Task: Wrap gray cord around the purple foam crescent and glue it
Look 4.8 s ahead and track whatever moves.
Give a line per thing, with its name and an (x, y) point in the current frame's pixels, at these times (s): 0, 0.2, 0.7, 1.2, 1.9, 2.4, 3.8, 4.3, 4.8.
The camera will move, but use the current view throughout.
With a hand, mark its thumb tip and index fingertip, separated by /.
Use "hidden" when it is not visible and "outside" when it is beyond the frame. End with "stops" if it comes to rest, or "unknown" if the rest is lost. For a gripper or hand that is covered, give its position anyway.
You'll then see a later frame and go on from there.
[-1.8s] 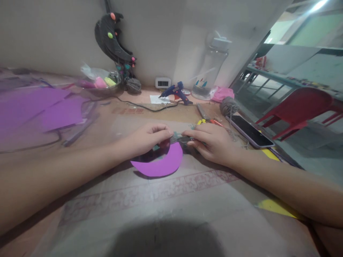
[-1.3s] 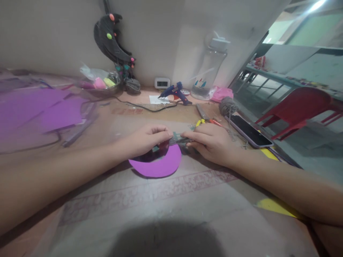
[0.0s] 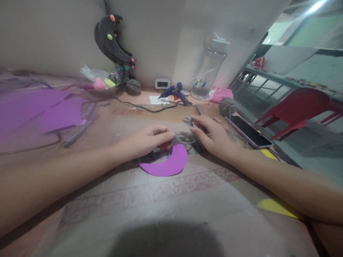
purple foam crescent: (175, 164) (178, 164) (178, 151) (186, 147) (185, 143) (180, 152) (171, 154) (172, 158) (172, 147)
pink thread snips: (192, 124) (187, 118) (184, 123) stops
blue hot glue gun: (174, 92) (174, 92) (174, 92) (174, 92) (174, 92) (174, 92) (174, 90) (182, 81) (214, 108)
gray cord: (181, 136) (183, 139) (176, 131) (186, 128) (187, 126) (182, 137) (180, 143) (181, 148) (179, 140)
left hand: (176, 134)/(171, 145) (178, 137)/(174, 145) (172, 126)/(172, 131) (174, 129)/(169, 137) (171, 126)/(170, 134) (173, 131)/(172, 138) (173, 130)/(172, 138) (177, 134)/(174, 140) (168, 122)/(165, 132)
right hand: (192, 129)/(186, 118) (193, 124)/(193, 103) (184, 151)/(184, 147) (191, 132)/(193, 141) (198, 145)/(194, 145) (187, 137)/(186, 142) (177, 98)/(180, 93) (178, 92)/(180, 95) (201, 115)/(197, 118)

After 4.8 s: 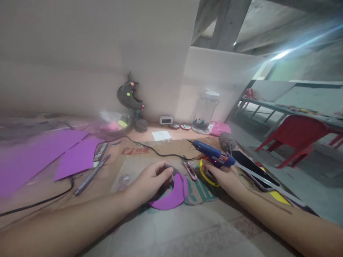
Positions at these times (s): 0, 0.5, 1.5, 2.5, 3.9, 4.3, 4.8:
purple foam crescent: (177, 195) (174, 191) (173, 189) (173, 190) (173, 199) (173, 204) (172, 205)
blue hot glue gun: (213, 153) (210, 168) (208, 180) (208, 181) (211, 161) (181, 127) (174, 129)
gray cord: (184, 186) (180, 185) (177, 177) (178, 178) (180, 188) (180, 192) (181, 191)
left hand: (174, 167)/(171, 176) (171, 167)/(170, 175) (170, 167)/(168, 173) (170, 167)/(169, 173) (173, 172)/(171, 181) (174, 175)/(173, 183) (174, 176)/(174, 183)
right hand: (203, 159)/(200, 159) (201, 173)/(201, 174) (199, 186)/(202, 182) (198, 186)/(204, 184) (206, 165)/(203, 164) (180, 132)/(182, 131) (176, 133)/(177, 131)

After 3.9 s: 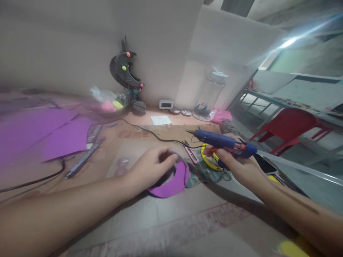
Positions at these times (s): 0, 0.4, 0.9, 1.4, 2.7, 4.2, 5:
purple foam crescent: (177, 183) (178, 187) (177, 188) (179, 179) (180, 177) (184, 192) (184, 186)
blue hot glue gun: (224, 143) (186, 110) (176, 114) stops
gray cord: (185, 171) (185, 175) (186, 175) (186, 169) (188, 169) (186, 165) (186, 162)
left hand: (178, 155)/(175, 165) (178, 159)/(177, 167) (179, 159)/(178, 167) (178, 155)/(175, 163) (178, 154)/(175, 162) (182, 164)/(181, 173) (181, 160)/(179, 168)
right hand: (215, 149)/(210, 148) (184, 116)/(185, 115) (177, 118)/(179, 117) (193, 150)/(192, 145) (189, 171)/(184, 151) (187, 165)/(192, 167) (191, 165)/(184, 154)

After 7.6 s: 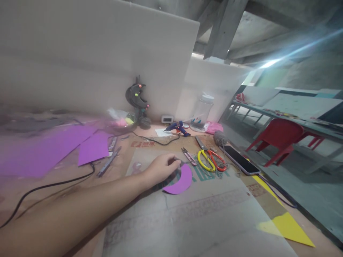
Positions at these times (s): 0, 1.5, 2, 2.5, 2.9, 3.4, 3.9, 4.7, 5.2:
purple foam crescent: (185, 181) (186, 183) (185, 183) (184, 182) (184, 179) (183, 179) (184, 181) (185, 176) (182, 173)
gray cord: (183, 163) (186, 164) (185, 164) (184, 164) (182, 161) (183, 160) (182, 163) (184, 158) (181, 157)
left hand: (181, 162)/(180, 167) (182, 163)/(180, 169) (182, 163)/(180, 169) (181, 162)/(179, 169) (179, 160)/(177, 167) (179, 160)/(177, 166) (179, 162)/(178, 168) (179, 158)/(177, 165) (179, 159)/(177, 149)

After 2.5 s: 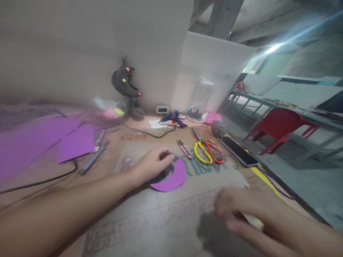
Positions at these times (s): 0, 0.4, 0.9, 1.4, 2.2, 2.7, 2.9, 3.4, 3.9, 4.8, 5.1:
purple foam crescent: (178, 177) (177, 174) (176, 173) (177, 176) (178, 170) (176, 167) (176, 168) (178, 172) (177, 170) (177, 176) (178, 177)
gray cord: (178, 157) (176, 154) (176, 153) (176, 156) (178, 151) (175, 150) (175, 150) (175, 152) (174, 153) (174, 155) (175, 156)
left hand: (175, 156)/(173, 163) (173, 153)/(171, 161) (172, 153)/(171, 160) (173, 155)/(171, 161) (172, 151)/(170, 158) (173, 152)/(170, 141) (173, 155)/(173, 147) (172, 148)/(171, 154) (171, 147)/(169, 157) (173, 149)/(169, 162) (173, 150)/(169, 163)
right hand: (226, 225)/(221, 230) (182, 148)/(178, 146) (178, 156)/(176, 151) (178, 154)/(179, 157) (185, 145)/(184, 140) (178, 156)/(183, 165) (179, 157)/(182, 166) (179, 159)/(181, 166) (180, 158)/(181, 166) (185, 149)/(181, 146) (192, 145)/(183, 140)

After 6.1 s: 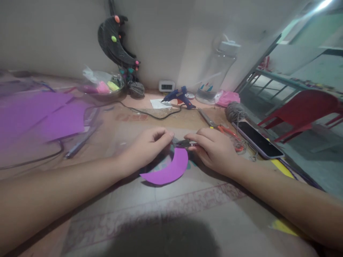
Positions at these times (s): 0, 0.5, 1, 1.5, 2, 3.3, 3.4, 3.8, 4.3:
purple foam crescent: (177, 168) (177, 169) (173, 168) (178, 173) (176, 170) (184, 160) stops
pink thread snips: (186, 144) (186, 144) (186, 145) (188, 144) (186, 145) (200, 153) stops
left hand: (174, 134)/(170, 148) (175, 134)/(170, 148) (175, 134)/(170, 149) (176, 135)/(171, 150) (177, 136)/(170, 150) (177, 134)/(172, 147) (179, 139)/(177, 145) (179, 141)/(178, 149) (181, 141)/(179, 149)
right hand: (189, 146)/(185, 141) (189, 147)/(185, 141) (189, 148)/(184, 142) (191, 149)/(186, 142) (189, 149)/(185, 142) (189, 152)/(192, 155) (188, 151)/(193, 158) (187, 152)/(195, 161) (188, 152)/(196, 160)

